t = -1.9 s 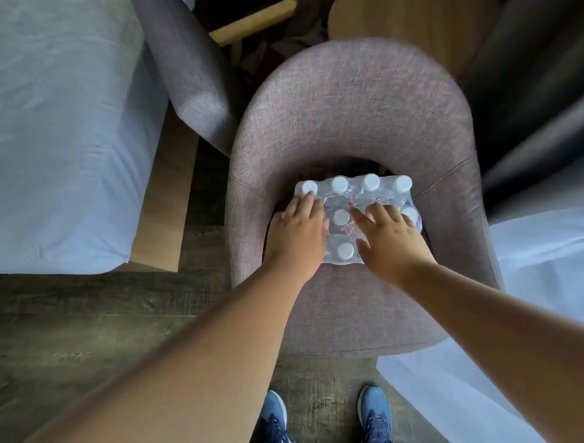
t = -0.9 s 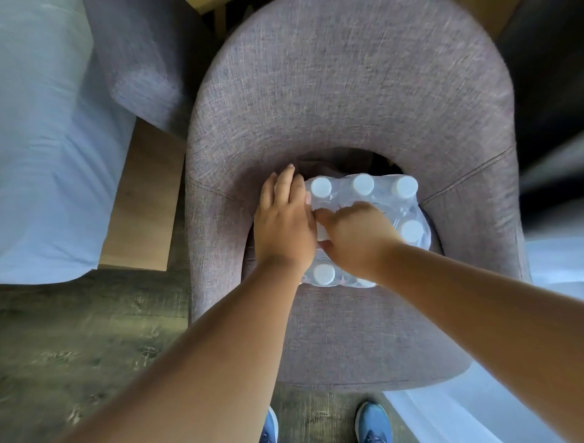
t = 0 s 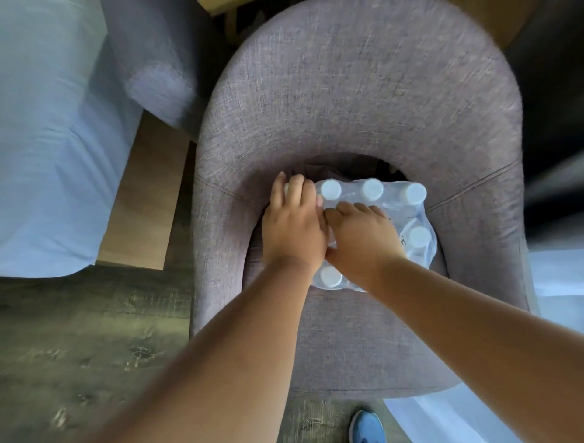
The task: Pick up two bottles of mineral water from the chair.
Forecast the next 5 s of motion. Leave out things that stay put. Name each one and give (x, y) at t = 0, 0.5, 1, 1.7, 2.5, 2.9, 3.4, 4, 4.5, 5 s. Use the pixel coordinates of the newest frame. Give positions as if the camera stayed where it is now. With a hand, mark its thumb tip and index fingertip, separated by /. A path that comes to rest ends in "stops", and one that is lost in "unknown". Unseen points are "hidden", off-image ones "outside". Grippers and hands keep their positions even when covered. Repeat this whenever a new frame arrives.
clear water bottle with white cap and red-white label: (336, 235) (337, 232) (340, 226) (359, 202) (357, 206) (347, 204) (338, 202) (349, 209) (354, 212) (349, 201)
clear water bottle with white cap and red-white label: hidden hidden hidden (371, 245) hidden hidden (387, 239) (406, 192) (412, 198) (423, 205)
left hand: (312, 200)/(304, 188) (313, 208)/(305, 191) (310, 204)/(311, 182) (310, 207)/(312, 184) (384, 249)/(369, 211) (375, 236)/(363, 208) (369, 229)/(359, 200) (377, 245)/(366, 209) (377, 250)/(373, 219) (381, 239)/(376, 212)
right hand: (323, 239)/(330, 226) (338, 255)/(343, 242) (340, 214)/(377, 201) (361, 110)/(387, 137) (348, 122)/(364, 139) (368, 262)/(361, 232) (386, 236)/(372, 240) (396, 118)/(400, 116) (376, 248)/(388, 198) (379, 232)/(418, 196)

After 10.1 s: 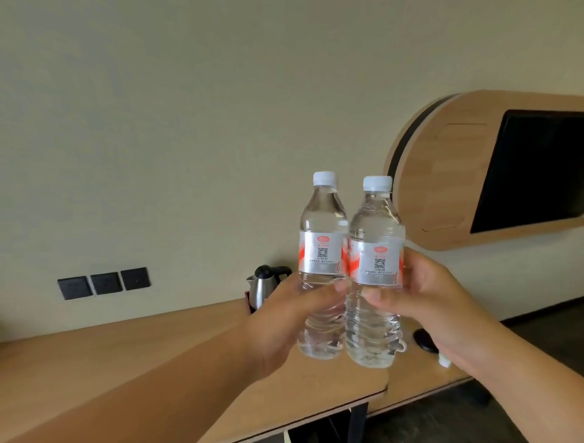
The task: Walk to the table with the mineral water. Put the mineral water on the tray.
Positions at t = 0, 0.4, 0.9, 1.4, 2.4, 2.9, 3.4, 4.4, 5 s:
clear water bottle with white cap and red-white label: (322, 264) (341, 243) (306, 231) (295, 265) (302, 331) (301, 332) (302, 319) hidden hidden
clear water bottle with white cap and red-white label: (375, 270) (384, 242) (335, 231) (316, 259) (322, 322) (321, 321) (323, 311) (318, 311) (317, 311)
left hand: (349, 284)/(357, 269) (370, 257)/(365, 245) (322, 239)/(316, 232) (306, 276)/(300, 260) (309, 338)/(301, 325) (304, 345)/(301, 326) (310, 326)/(296, 308) (304, 312)/(304, 308) (306, 313)/(306, 302)
right hand: (361, 297)/(358, 256) (380, 259)/(371, 231) (328, 242)/(323, 221) (310, 268)/(308, 248) (318, 336)/(312, 314) (318, 335)/(313, 316) (320, 324)/(315, 301) (317, 305)/(314, 304) unknown

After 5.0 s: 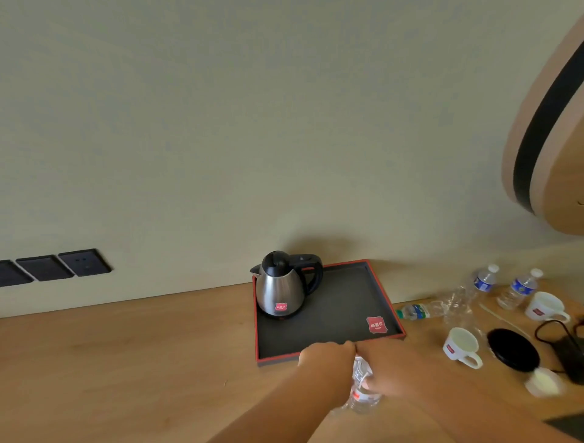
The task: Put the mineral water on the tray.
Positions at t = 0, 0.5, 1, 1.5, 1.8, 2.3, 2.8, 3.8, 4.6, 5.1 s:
clear water bottle with white cap and red-white label: hidden (337, 401) (341, 374) (357, 315) (363, 288) (355, 260) (351, 256) (349, 251) (348, 248) (350, 254)
clear water bottle with white cap and red-white label: (365, 385) (363, 386) (374, 372) (388, 313) (389, 285) (377, 254) (369, 248) stops
left hand: (343, 371)/(344, 343) (341, 369)/(344, 341) (348, 339)/(349, 332) (365, 285)/(363, 278) (367, 260)/(363, 261) (361, 239)/(356, 237) (356, 232)/(353, 231) (357, 238)/(350, 225) (348, 229)/(341, 228) (351, 233)/(343, 233)

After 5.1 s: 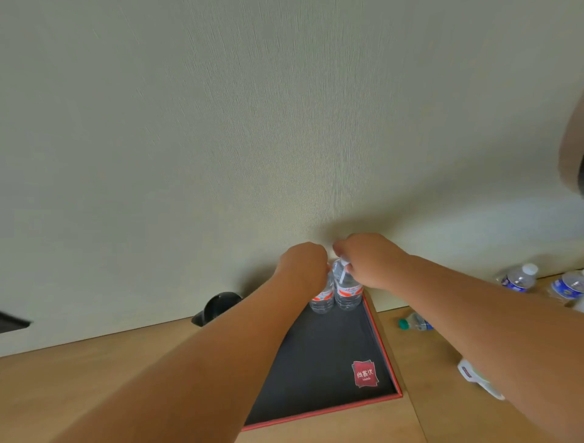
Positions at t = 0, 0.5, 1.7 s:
left hand: (324, 262)/(314, 260) (316, 275)/(316, 262) (318, 282)/(308, 250)
right hand: (354, 260)/(348, 258) (348, 257)/(342, 250) (343, 263)/(337, 246)

